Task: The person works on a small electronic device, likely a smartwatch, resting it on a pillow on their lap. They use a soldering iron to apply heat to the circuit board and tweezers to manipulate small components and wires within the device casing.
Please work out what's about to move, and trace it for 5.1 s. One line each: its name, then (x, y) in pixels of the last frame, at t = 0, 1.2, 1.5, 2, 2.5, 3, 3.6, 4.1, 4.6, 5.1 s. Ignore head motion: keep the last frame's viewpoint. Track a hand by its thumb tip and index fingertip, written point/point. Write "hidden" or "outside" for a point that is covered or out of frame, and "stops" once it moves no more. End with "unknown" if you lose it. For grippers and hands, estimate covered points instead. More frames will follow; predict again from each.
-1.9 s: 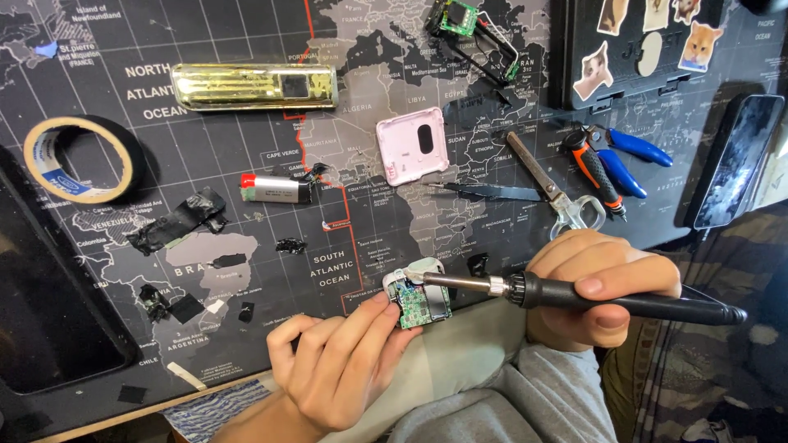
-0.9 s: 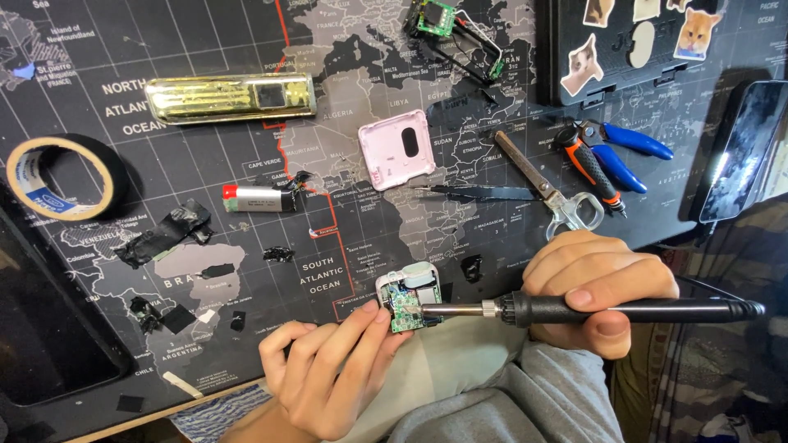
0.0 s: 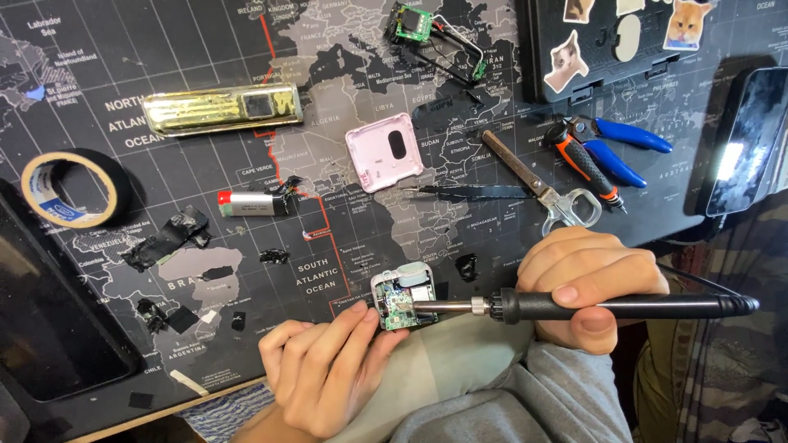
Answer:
black-handled soldering iron: (540, 305) (540, 302) (513, 294) (467, 298) (467, 293) (461, 291) (456, 282) (456, 278) (453, 285) (453, 289)
right hand: (596, 308)/(569, 295) (596, 306)/(570, 294) (570, 335)/(546, 310) (428, 335)/(474, 338) (433, 332)/(474, 329) (434, 330)/(470, 327) (430, 327)/(464, 320) stops

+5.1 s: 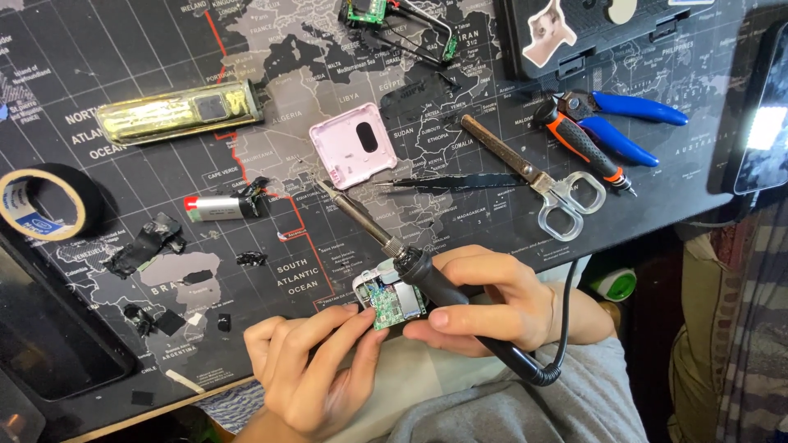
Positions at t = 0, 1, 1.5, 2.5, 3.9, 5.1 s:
black-handled soldering iron: (436, 285) (554, 298) (551, 298) (546, 299) stops
left hand: (379, 322)/(369, 312) (385, 316)/(365, 305) (386, 312)/(368, 303) (385, 310)/(371, 303) (377, 318)/(369, 302) (386, 314)/(379, 300)
right hand: (416, 327)/(442, 317) (611, 315)/(592, 296) (607, 319)/(587, 295) (600, 319)/(581, 295) (601, 320)/(574, 295) (599, 319)/(573, 294)

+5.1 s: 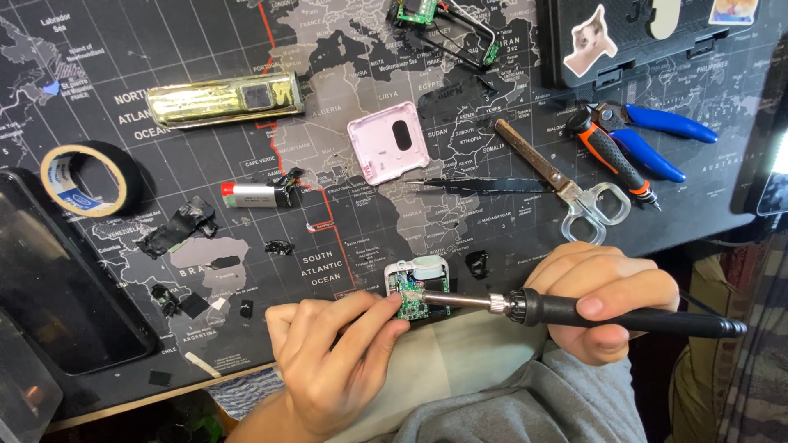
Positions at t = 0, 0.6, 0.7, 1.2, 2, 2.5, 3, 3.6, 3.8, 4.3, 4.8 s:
black-handled soldering iron: (560, 310) (565, 313) (566, 312) (557, 315) (542, 316) (542, 317) (541, 318) (539, 320) (553, 324) (579, 325) (597, 408)
right hand: (619, 333)/(592, 307) (629, 328)/(598, 305) (631, 325)/(599, 305) (606, 313)/(584, 305) (583, 314)/(565, 308) (584, 315)/(566, 310) (581, 316)/(565, 310) (579, 319)/(563, 312) (604, 325)/(581, 319) (648, 342)/(616, 322) outside/(627, 409)

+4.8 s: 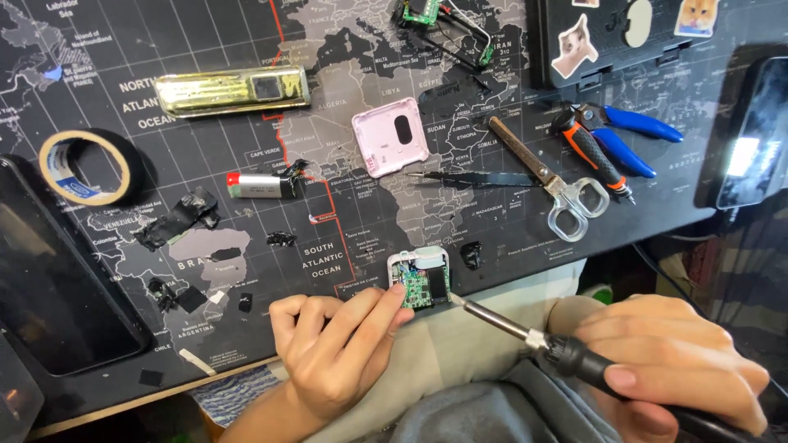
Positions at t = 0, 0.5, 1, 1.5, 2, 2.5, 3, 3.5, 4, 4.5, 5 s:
black-handled soldering iron: (596, 372) (531, 368) (516, 363) (518, 362) (516, 360) (631, 377) (655, 302) (655, 277) outside outside hidden
small white device with exposed green circuit board: (419, 279) (416, 280) (417, 279) (418, 279) (418, 278) (416, 280) (414, 284) (418, 280) (418, 280) (418, 280) (417, 305)
left hand: (407, 304)/(396, 289) (406, 305)/(393, 291) (405, 305)/(393, 290) (407, 305)/(395, 288) (408, 304)/(396, 287) (405, 306)/(394, 291) (402, 316)/(392, 295) (407, 331)/(368, 320) (339, 350)/(339, 336) (415, 334)/(375, 271) (417, 320)/(394, 287)
right hand: (652, 407)/(621, 372) (559, 383)/(542, 358) (537, 381)/(522, 356) (540, 381)/(525, 354) (538, 376)/(522, 355) (706, 432)/(663, 384) (710, 357)/(629, 290) (699, 339)/(676, 270) outside outside outside

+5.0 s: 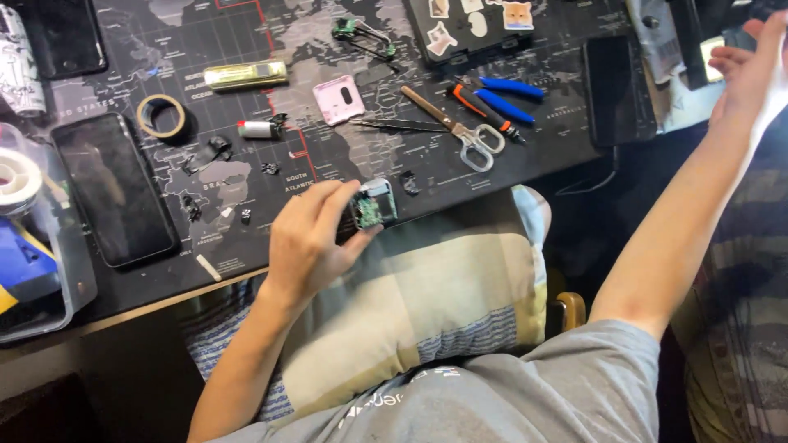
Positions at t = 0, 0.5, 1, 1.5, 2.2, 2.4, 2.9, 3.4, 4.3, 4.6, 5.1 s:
small white device with exposed green circuit board: (373, 204) (372, 198) (368, 193) (368, 191) (367, 187) (368, 187) (371, 187) (370, 189) (369, 190) (371, 191) (376, 189)
left hand: (376, 219)/(353, 184) (374, 216)/(355, 175) (373, 218)/(346, 198) (355, 203)/(357, 205) (358, 198)/(354, 207) (362, 200)/(360, 208) (363, 197)/(358, 208) (365, 200)/(356, 211) (362, 199)/(354, 212) (367, 205)/(358, 212) (372, 209)/(363, 168)
right hand: (779, 17)/(758, 21) (414, 203)/(415, 173) (381, 197)/(388, 183) (383, 207)/(398, 201) (365, 212)/(391, 186) (368, 208)/(391, 183) (372, 208)/(393, 182) (370, 205)/(389, 183) (367, 208)/(385, 181) (371, 213)/(388, 184) (381, 209)/(393, 182)

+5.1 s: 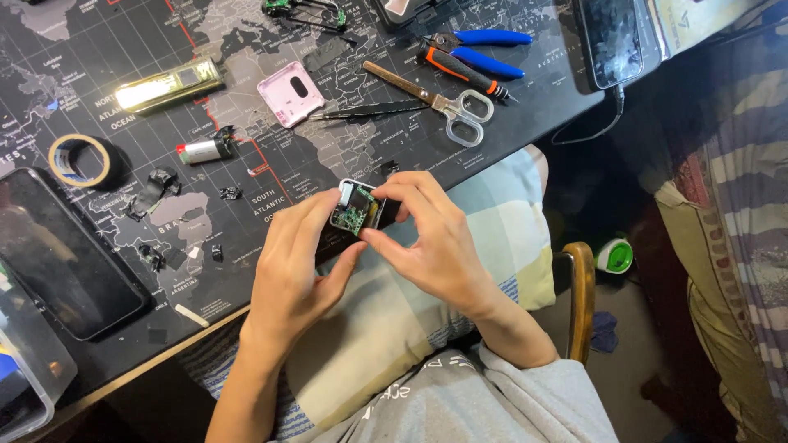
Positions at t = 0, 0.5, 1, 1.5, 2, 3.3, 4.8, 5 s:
small white device with exposed green circuit board: (357, 208) (351, 213) (320, 236) (355, 218) (355, 188) (354, 198) (313, 159) (328, 158)
left hand: (357, 233)/(337, 192) (347, 235)/(334, 182) (326, 282)/(262, 182) (358, 260)/(308, 170) (352, 232)/(305, 146) (339, 236)/(318, 151) (298, 180)/(279, 96) (309, 197)/(270, 109)
right hand: (367, 227)/(375, 195) (367, 228)/(368, 195) (348, 250)/(336, 195) (369, 238)/(370, 174) (376, 212)/(373, 161) (360, 195)/(379, 154) (325, 213)/(312, 98) (343, 201)/(333, 101)

